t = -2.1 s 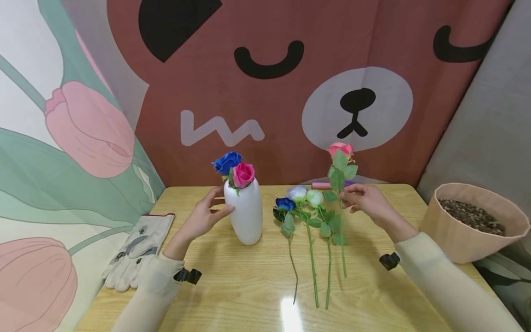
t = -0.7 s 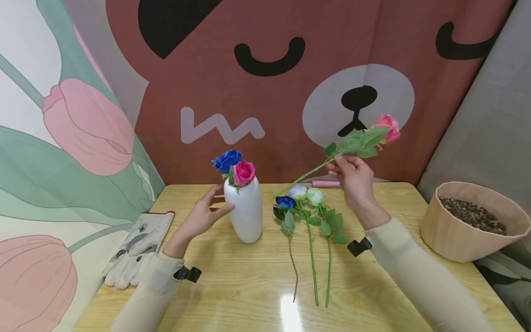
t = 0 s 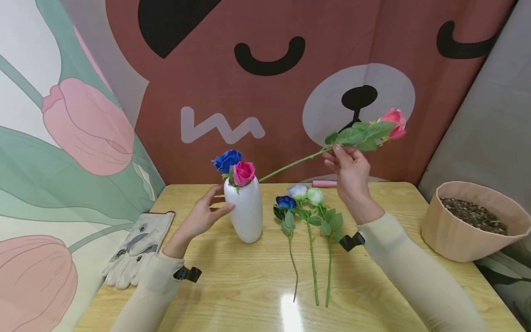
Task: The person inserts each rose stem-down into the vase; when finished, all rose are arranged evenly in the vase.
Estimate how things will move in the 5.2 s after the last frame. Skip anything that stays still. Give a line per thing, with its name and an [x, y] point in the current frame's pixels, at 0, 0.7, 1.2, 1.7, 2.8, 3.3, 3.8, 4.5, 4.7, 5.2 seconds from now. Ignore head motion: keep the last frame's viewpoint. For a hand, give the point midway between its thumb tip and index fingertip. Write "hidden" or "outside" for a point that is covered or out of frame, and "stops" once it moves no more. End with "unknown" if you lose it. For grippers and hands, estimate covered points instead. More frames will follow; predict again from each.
light pink rose: [353, 138] [337, 133] [319, 133] [302, 135] [272, 135] [258, 142] [251, 145] [252, 150] stops
right hand: [340, 146] [322, 143] [303, 146] [286, 150] [263, 157] [255, 164] [252, 166] [270, 169] [278, 173] [296, 182]

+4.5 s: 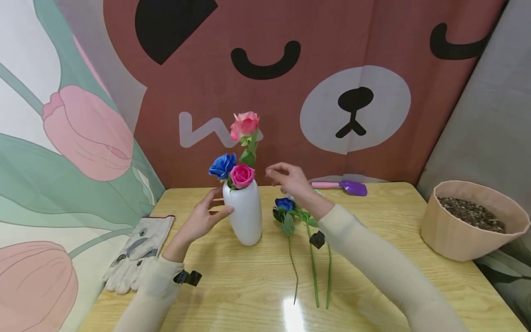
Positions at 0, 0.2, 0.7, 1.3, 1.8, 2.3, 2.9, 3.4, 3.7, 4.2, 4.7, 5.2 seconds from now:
pale green rose: [329, 254] [329, 254] [329, 254] [329, 254] [329, 254] [326, 227] [327, 228] [328, 227] [327, 228] [326, 227] [329, 221] [327, 222]
right hand: [268, 171] [276, 175] [294, 184] [318, 204] [327, 221] [329, 230] [331, 234] [336, 239] [336, 242] [334, 241] [336, 233] [333, 237]

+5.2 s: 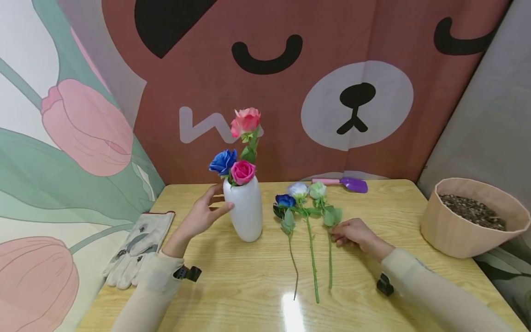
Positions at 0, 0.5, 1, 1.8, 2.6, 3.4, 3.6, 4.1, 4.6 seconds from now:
pale green rose: [329, 220] [331, 218] [329, 220] [331, 199] [341, 162] [353, 135] [357, 133] [348, 128] [336, 123]
right hand: [333, 234] [336, 229] [334, 234] [334, 215] [333, 178] [333, 156] [333, 152] [324, 144] [312, 139]

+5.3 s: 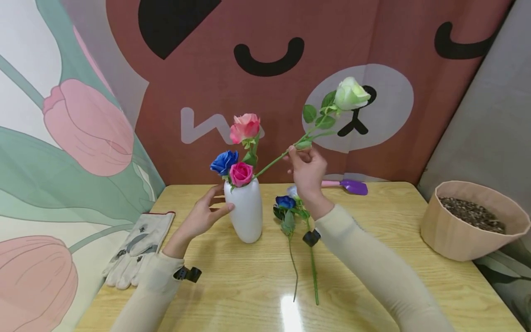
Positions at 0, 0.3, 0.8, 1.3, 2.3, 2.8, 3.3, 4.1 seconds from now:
pale green rose: [315, 127] [304, 130] [299, 136] [295, 141] [280, 141] [272, 141] [272, 143] [252, 146]
right hand: [293, 146] [284, 150] [277, 151] [280, 151] [263, 160] [258, 163] [261, 159] [251, 166]

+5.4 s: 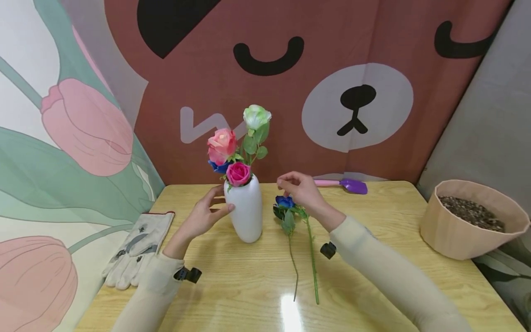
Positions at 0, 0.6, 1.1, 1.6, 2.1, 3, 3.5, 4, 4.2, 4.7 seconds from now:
pale blue-white rose: [309, 223] [309, 223] [309, 223] [309, 223] [308, 223] [310, 223] [312, 216] [313, 197] [313, 191] [319, 170]
right hand: [280, 181] [298, 198] [308, 210] [313, 221] [312, 228] [313, 228] [315, 220] [315, 203] [315, 194] [318, 175]

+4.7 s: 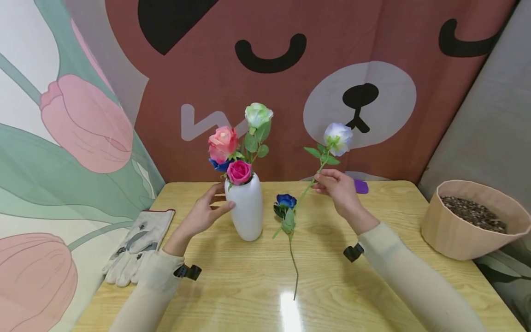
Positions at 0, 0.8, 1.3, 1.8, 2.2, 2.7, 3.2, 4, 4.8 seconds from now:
pale blue-white rose: [320, 170] [335, 150] [341, 146] [335, 145] [324, 140] [307, 139] [296, 138] [276, 138] [268, 141]
right hand: [319, 175] [331, 154] [337, 149] [328, 148] [314, 146] [297, 147] [286, 145] [270, 149] [262, 154]

